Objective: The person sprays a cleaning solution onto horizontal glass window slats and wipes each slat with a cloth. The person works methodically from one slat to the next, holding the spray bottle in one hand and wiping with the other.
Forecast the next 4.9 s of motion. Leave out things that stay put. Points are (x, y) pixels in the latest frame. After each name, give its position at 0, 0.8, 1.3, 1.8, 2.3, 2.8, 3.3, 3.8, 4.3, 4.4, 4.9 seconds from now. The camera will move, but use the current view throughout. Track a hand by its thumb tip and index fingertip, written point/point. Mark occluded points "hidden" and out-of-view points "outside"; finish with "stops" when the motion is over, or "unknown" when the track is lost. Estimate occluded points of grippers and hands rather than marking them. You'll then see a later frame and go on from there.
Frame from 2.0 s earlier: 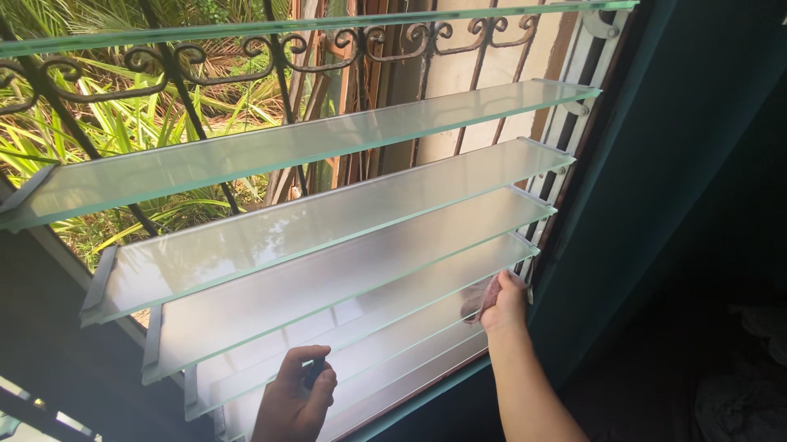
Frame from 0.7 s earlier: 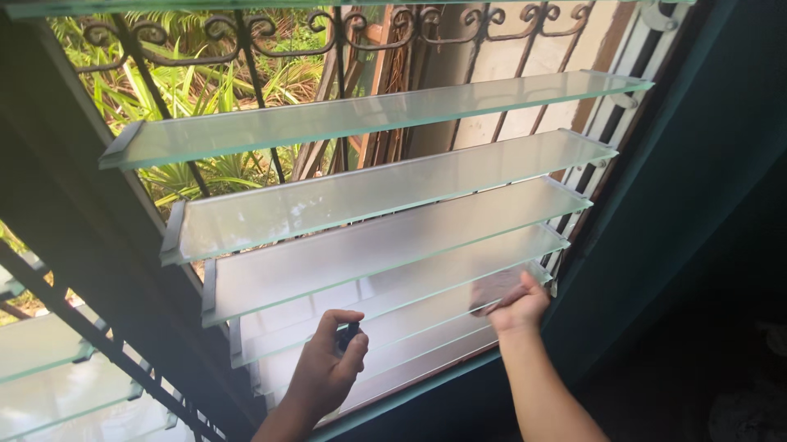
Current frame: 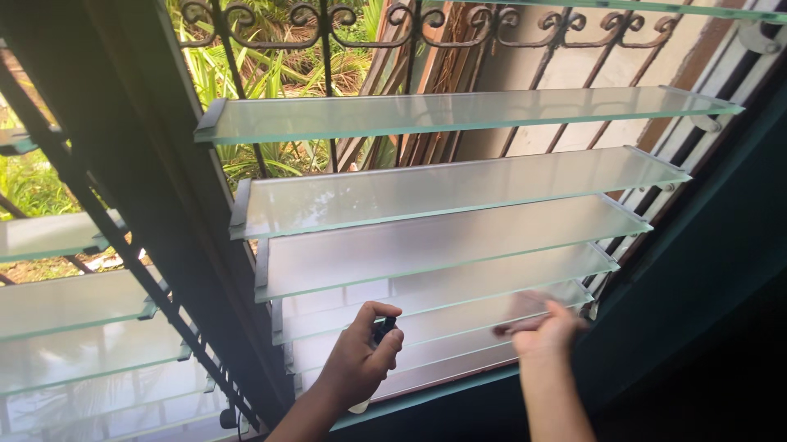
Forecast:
small spray bottle with black nozzle: (380, 335) (323, 370) (292, 388) (293, 389) (369, 360) (478, 336) (562, 315) (485, 326) (377, 359) (366, 364) (306, 386)
pink cleaning cloth: (525, 314) (467, 312) (439, 325) (446, 333) (558, 304) (578, 304) (629, 326) (563, 298) (497, 311) (451, 327) (507, 313)
left hand: (400, 336)/(399, 317) (342, 367)/(338, 346) (312, 378)/(301, 363) (310, 376)/(297, 363) (388, 353)/(373, 337) (497, 334)/(489, 317) (588, 309)/(582, 294) (502, 328)/(492, 310) (395, 356)/(383, 340) (385, 359)/(373, 342) (324, 381)/(310, 363)
right hand: (550, 301)/(538, 287) (418, 313)/(419, 288) (383, 344)/(392, 323) (402, 351)/(402, 319) (542, 313)/(543, 288) (565, 308)/(563, 290) (659, 319)/(653, 302) (527, 312)/(526, 291) (441, 322)/(444, 303) (419, 352)/(413, 323) (454, 309)/(457, 298)

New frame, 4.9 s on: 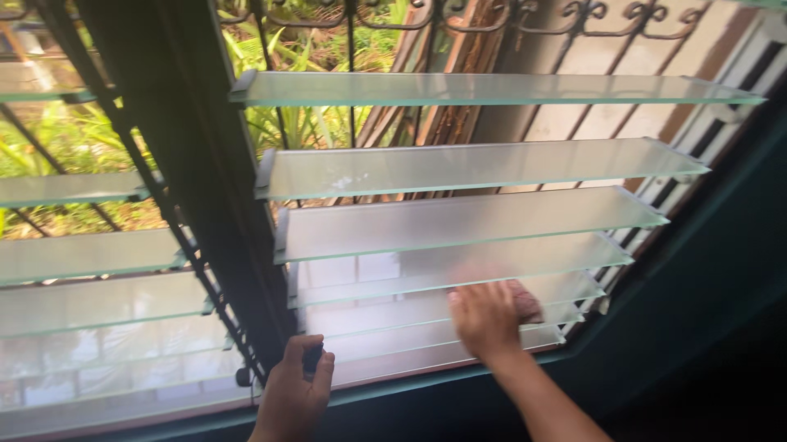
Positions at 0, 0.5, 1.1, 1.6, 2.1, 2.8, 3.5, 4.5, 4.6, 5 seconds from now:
small spray bottle with black nozzle: (311, 362) (286, 378) (280, 384) (286, 381) (281, 379) (295, 363) (295, 351) stops
pink cleaning cloth: (504, 302) (446, 311) (359, 327) (441, 316) (429, 317) (380, 324) (377, 324) (461, 312) (450, 318) (392, 326)
left hand: (328, 358)/(315, 341) (305, 371)/(292, 357) (297, 375)/(285, 360) (303, 370)/(289, 357) (299, 367)/(285, 354) (313, 353)/(300, 339) (313, 340)/(300, 327) (307, 342)/(295, 328) stops
right hand: (453, 296)/(457, 287) (404, 336)/(397, 305) (321, 351)/(303, 329) (404, 321)/(391, 310) (394, 324)/(382, 320) (327, 340)/(323, 326) (332, 352)/(315, 324) (424, 335)/(409, 299) (403, 336)/(393, 301) (358, 362)/(334, 322)

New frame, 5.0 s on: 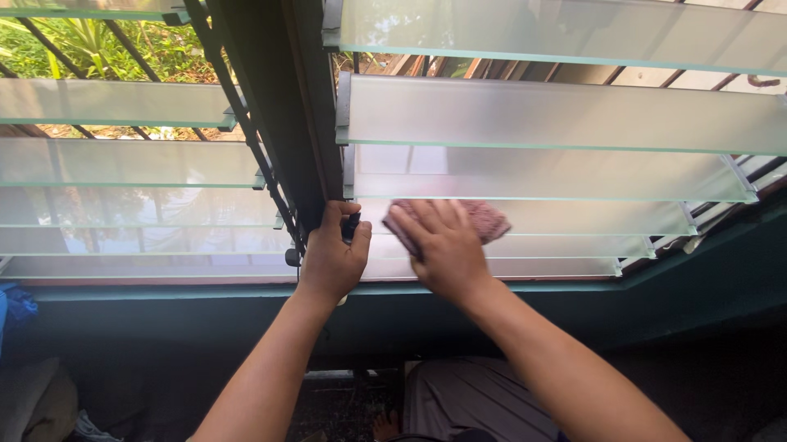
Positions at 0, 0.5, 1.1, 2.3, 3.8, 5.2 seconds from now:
pink cleaning cloth: (457, 221) (440, 224) (451, 223) (444, 221) (451, 227) (477, 225)
right hand: (414, 250)/(397, 206) (393, 262)/(387, 201) (401, 270)/(393, 200) (395, 241)/(389, 196) (418, 251)/(397, 211) (434, 229)/(426, 206)

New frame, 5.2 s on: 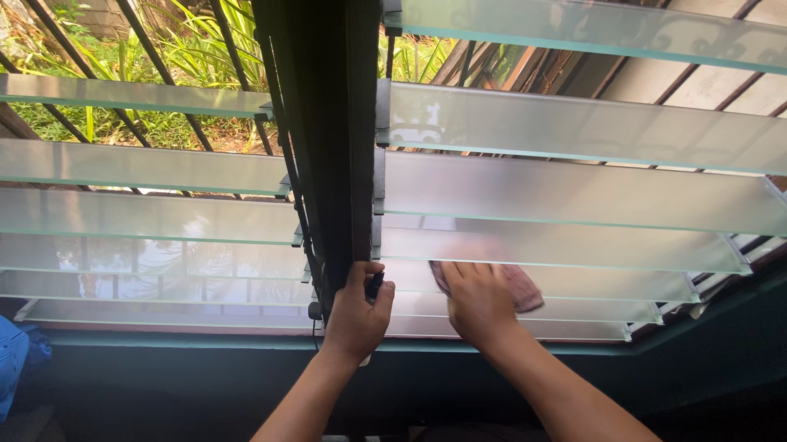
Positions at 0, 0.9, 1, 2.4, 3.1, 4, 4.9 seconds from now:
small spray bottle with black nozzle: (371, 289) (355, 292) (358, 292) (363, 290) stops
pink cleaning cloth: (496, 285) (494, 287) (486, 284) (485, 284) (491, 286) (479, 288) (463, 285)
right hand: (454, 287)/(446, 264) (451, 301)/(440, 266) (439, 295)/(436, 267) (434, 299)/(433, 269) (435, 297)/(438, 268) (433, 310)/(429, 263) (410, 297)/(408, 262)

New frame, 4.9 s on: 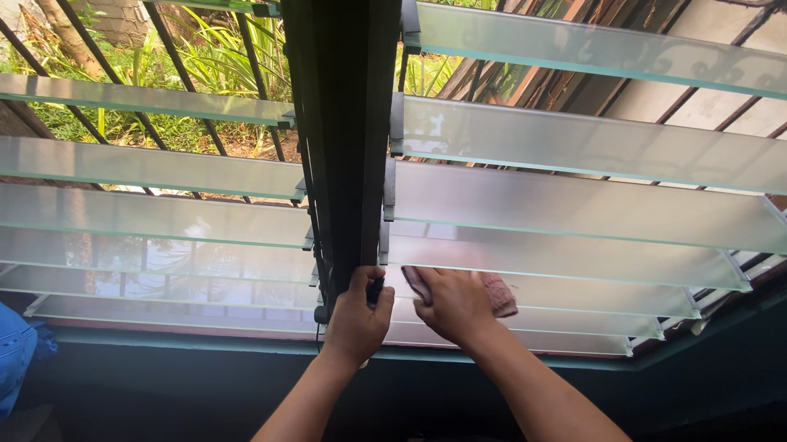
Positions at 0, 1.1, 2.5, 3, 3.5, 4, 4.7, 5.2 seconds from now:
small spray bottle with black nozzle: (373, 295) (364, 305) (339, 316) (338, 319) (330, 322) (363, 311) (369, 311) (377, 310)
pink cleaning cloth: (470, 292) (454, 291) (441, 288) (440, 287) (431, 270) (503, 293) (467, 300) (548, 300)
left hand: (389, 288)/(379, 272) (378, 301)/(370, 285) (355, 310)/(347, 294) (354, 313)/(345, 296) (348, 318)/(337, 300) (381, 308)/(371, 290) (389, 308)/(381, 290) (395, 309)/(388, 292)
right hand: (417, 303)/(416, 268) (388, 322)/(400, 270) (381, 271)/(391, 273) (387, 260)/(390, 258) (377, 231)/(379, 222) (446, 286)/(446, 271) (419, 304)/(410, 268) (505, 294)/(492, 274)

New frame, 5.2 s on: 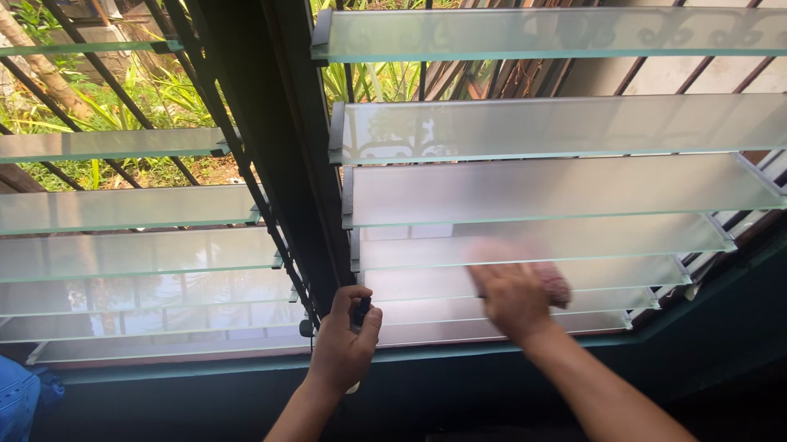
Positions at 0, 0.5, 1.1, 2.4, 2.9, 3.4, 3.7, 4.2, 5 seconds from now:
small spray bottle with black nozzle: (359, 314) (362, 319) (369, 314) (374, 304) (373, 301) (374, 300) (375, 300) (374, 302) (352, 312)
pink cleaning cloth: (529, 281) (619, 273) (519, 288) (507, 283) (500, 284) (497, 281) (497, 280) (499, 281) (439, 287)
left hand: (376, 312)/(368, 296) (380, 314)/(372, 297) (387, 309)/(379, 293) (393, 296)/(383, 283) (393, 296)/(384, 282) (393, 296)/(384, 281) (393, 296)/(384, 282) (392, 297)/(384, 284) (370, 306)/(363, 294)
right hand: (487, 282)/(472, 263) (574, 277)/(571, 249) (471, 299)/(467, 271) (452, 303)/(457, 269) (446, 307)/(456, 272) (446, 294)/(459, 276) (449, 292)/(459, 269) (453, 288)/(465, 260) (401, 301)/(399, 276)

